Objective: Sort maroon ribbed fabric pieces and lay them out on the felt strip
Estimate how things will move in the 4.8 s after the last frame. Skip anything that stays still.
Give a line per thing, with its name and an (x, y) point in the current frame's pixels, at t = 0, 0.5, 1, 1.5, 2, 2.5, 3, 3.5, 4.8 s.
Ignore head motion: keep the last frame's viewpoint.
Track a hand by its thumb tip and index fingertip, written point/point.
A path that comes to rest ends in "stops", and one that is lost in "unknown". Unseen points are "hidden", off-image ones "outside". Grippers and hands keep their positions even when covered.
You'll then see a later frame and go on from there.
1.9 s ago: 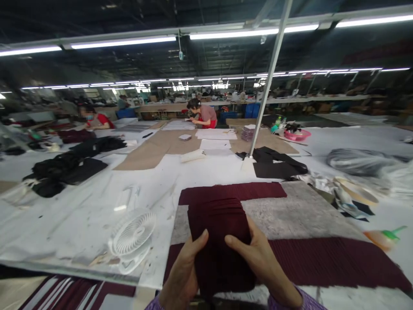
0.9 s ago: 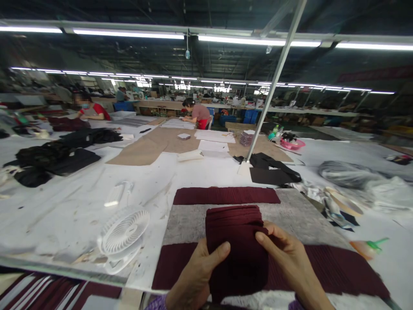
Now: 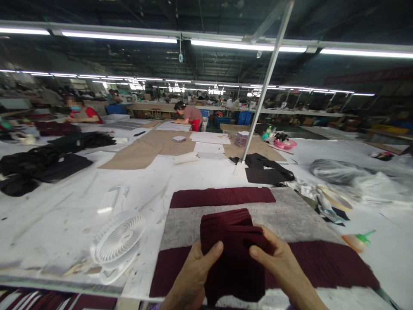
stack of maroon ribbed fabric pieces: (232, 256) (234, 255) (233, 255) (232, 260) (230, 263) (230, 258) (230, 259) (227, 265) (223, 261)
left hand: (225, 240)/(229, 227) (204, 223)/(225, 217) (202, 222)/(223, 217) (223, 242)/(228, 228) (224, 247)/(231, 233) (221, 241)/(226, 224) (226, 249)/(228, 234) (222, 248)/(226, 233) (209, 234)/(210, 232)
right hand: (248, 244)/(244, 235) (246, 240)/(238, 230) (243, 238)/(235, 223) (243, 242)/(244, 226) (245, 248)/(243, 231) (242, 253)/(232, 238) (236, 251)/(230, 239) (244, 247)/(245, 230) (233, 251)/(232, 259)

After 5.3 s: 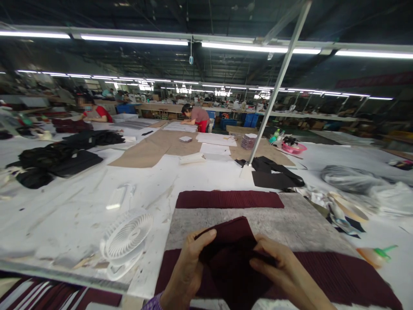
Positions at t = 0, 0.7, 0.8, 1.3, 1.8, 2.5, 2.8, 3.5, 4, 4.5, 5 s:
stack of maroon ribbed fabric pieces: (235, 262) (237, 260) (235, 250) (235, 257) (236, 257) (236, 261) (233, 260) (227, 265) (223, 256) (224, 259) (221, 259)
left hand: (217, 230)/(222, 227) (216, 224)/(223, 219) (218, 226)/(226, 222) (203, 216)/(226, 216) (204, 226)/(223, 219) (226, 261)/(230, 235) (226, 245)/(232, 236) (223, 250)/(232, 245) (216, 239)/(222, 231) unknown
right hand: (250, 258)/(257, 269) (247, 251)/(250, 256) (246, 244)/(243, 246) (247, 242)/(237, 231) (245, 241)/(236, 230) (244, 248)/(236, 239) (247, 248)/(245, 235) (245, 255)/(241, 234) (240, 250)/(229, 237) (235, 247)/(228, 238) (234, 248)/(226, 240)

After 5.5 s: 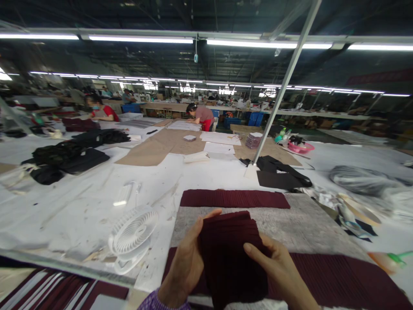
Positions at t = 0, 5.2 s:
right hand: (244, 245)/(235, 235) (272, 201)/(275, 202)

